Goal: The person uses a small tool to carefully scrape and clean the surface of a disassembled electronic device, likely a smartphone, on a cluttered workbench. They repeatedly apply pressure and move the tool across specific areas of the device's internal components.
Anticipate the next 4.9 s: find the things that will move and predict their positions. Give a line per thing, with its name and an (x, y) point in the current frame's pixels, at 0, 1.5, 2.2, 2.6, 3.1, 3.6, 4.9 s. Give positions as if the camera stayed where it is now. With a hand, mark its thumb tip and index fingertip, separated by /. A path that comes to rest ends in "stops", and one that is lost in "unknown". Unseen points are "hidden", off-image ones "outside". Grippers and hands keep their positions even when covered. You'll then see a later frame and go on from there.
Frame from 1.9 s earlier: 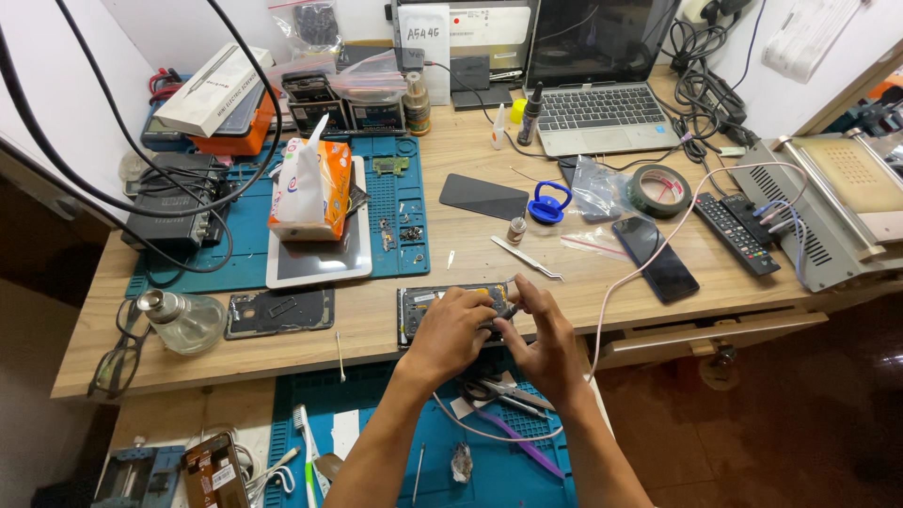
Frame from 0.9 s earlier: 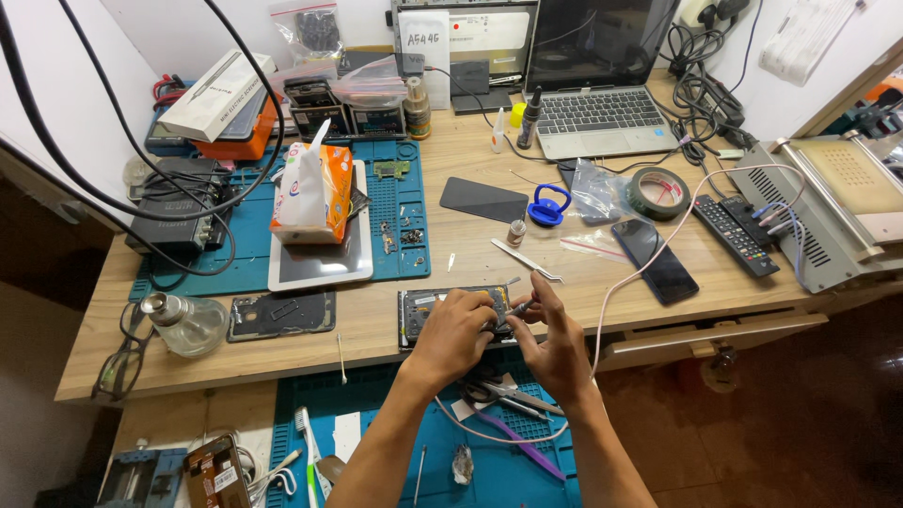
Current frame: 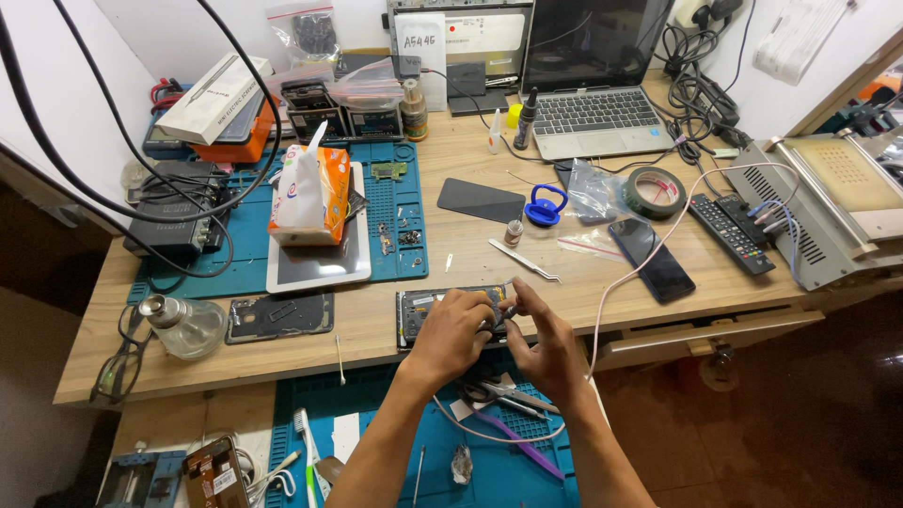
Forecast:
small precision screwdriver: (508, 312) (527, 306) stops
left hand: (488, 336)/(490, 326) (490, 336)/(492, 331) (493, 330)/(492, 326) (490, 328)/(491, 320) (503, 322)/(492, 320) (489, 329)/(491, 317) (302, 307)/(304, 315)
right hand: (504, 325)/(517, 278) (518, 315)/(542, 268) (517, 321)/(532, 272) (513, 324)/(524, 278) stops

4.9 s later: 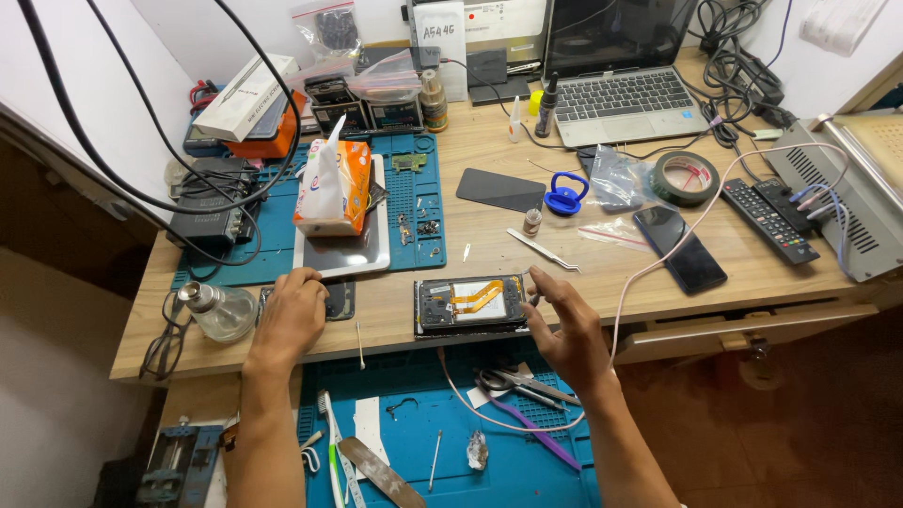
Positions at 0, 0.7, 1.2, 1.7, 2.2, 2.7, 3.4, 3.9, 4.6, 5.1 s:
left hand: (324, 295)/(327, 303) (502, 328)/(511, 283) (500, 328)/(513, 265) (491, 326)/(511, 286) (490, 323)/(512, 290) (498, 321)/(514, 294) (519, 325)/(518, 308) (514, 325)/(512, 300) (514, 326)/(513, 293) (513, 327)/(513, 293)
right hand: (526, 309)/(531, 269) (528, 307)/(531, 266) (532, 305)/(529, 265) (523, 308)/(534, 261) (523, 309)/(537, 262) (529, 308)/(544, 263) (540, 303)/(561, 256) (534, 295)/(558, 255) (523, 289)/(530, 251) (526, 292)/(535, 248)

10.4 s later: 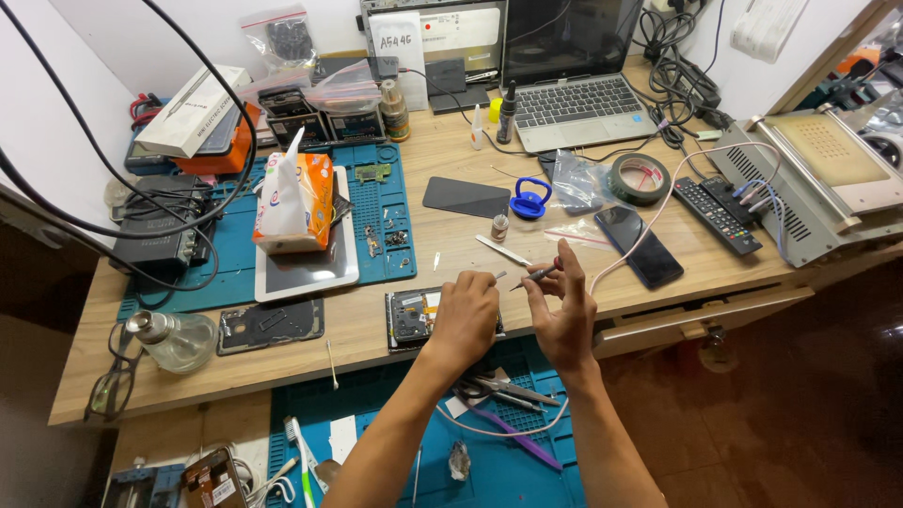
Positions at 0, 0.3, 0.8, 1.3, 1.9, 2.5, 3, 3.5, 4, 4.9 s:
small precision screwdriver: (536, 275) (542, 274) (523, 273) (512, 277) (492, 281) stops
left hand: (490, 312)/(493, 303) (489, 316)/(489, 298) (470, 303)/(474, 294) (418, 311)/(415, 316) (282, 306)/(276, 305) (280, 321)/(274, 310) (450, 308)/(444, 284) (474, 309)/(478, 292) (477, 315)/(480, 296) (482, 313)/(483, 295)
right hand: (528, 282)/(562, 239) (532, 281)/(568, 242) (513, 282)/(544, 239) (505, 286)/(528, 243) (493, 286)/(494, 246) (499, 282)/(502, 240) (501, 284)/(504, 239) (486, 289)/(497, 242) (491, 284)/(508, 239) (497, 288)/(503, 241)

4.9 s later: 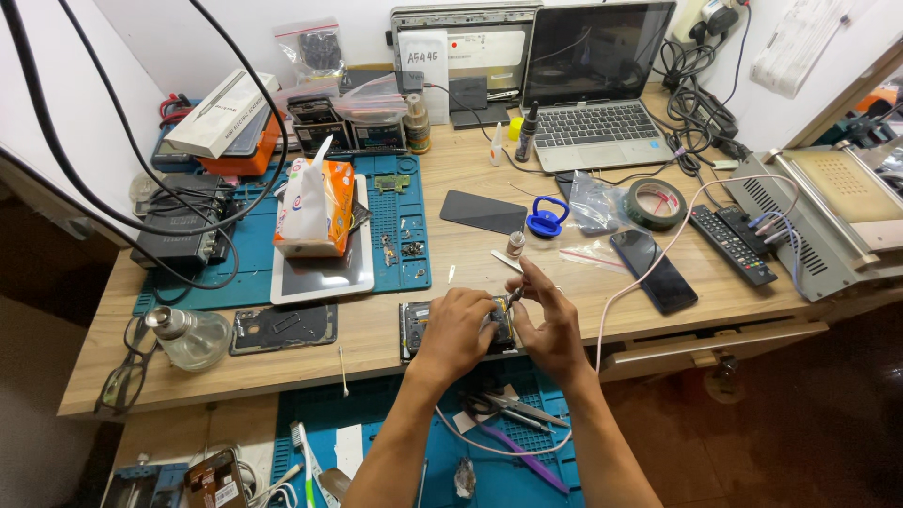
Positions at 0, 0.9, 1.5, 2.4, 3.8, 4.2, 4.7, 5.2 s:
small precision screwdriver: (515, 295) (523, 293) (541, 287) (531, 281) (519, 280) (521, 279) (511, 278) (509, 281)
left hand: (495, 327)/(497, 309) (502, 325)/(500, 314) (505, 314)/(504, 311) (470, 310)/(475, 305) (455, 318)/(461, 312) (458, 319)/(460, 312) (453, 322)/(454, 315) (307, 314)/(305, 306)
right hand: (513, 303)/(523, 257) (516, 302)/(532, 257) (530, 298)/(557, 253) (520, 290)/(546, 252) (513, 290)/(531, 247) (515, 287)/(535, 244) (507, 285)/(508, 245) (497, 287)/(512, 246)

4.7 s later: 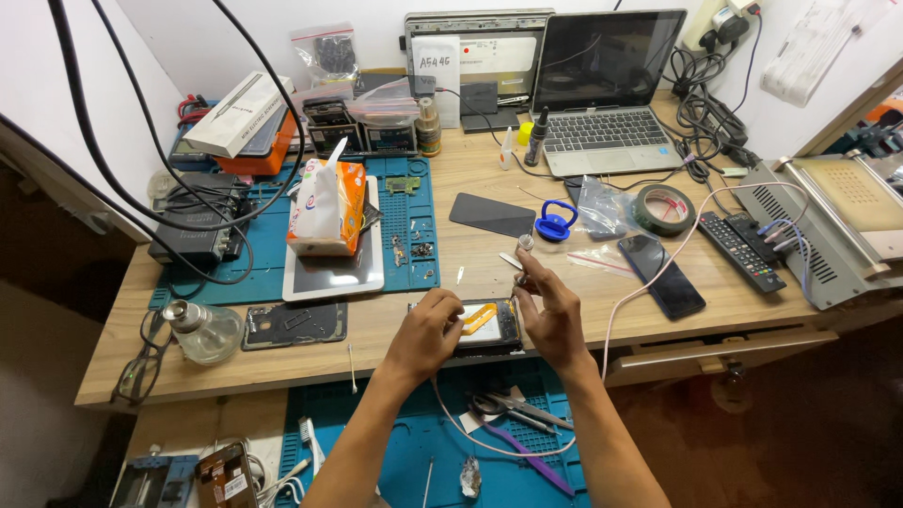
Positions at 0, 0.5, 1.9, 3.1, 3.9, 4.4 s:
left hand: (462, 323)/(464, 317) (319, 312)/(318, 305) (493, 274)/(484, 272) (477, 303)/(481, 300) (497, 380)/(486, 371) (511, 340)/(504, 311)

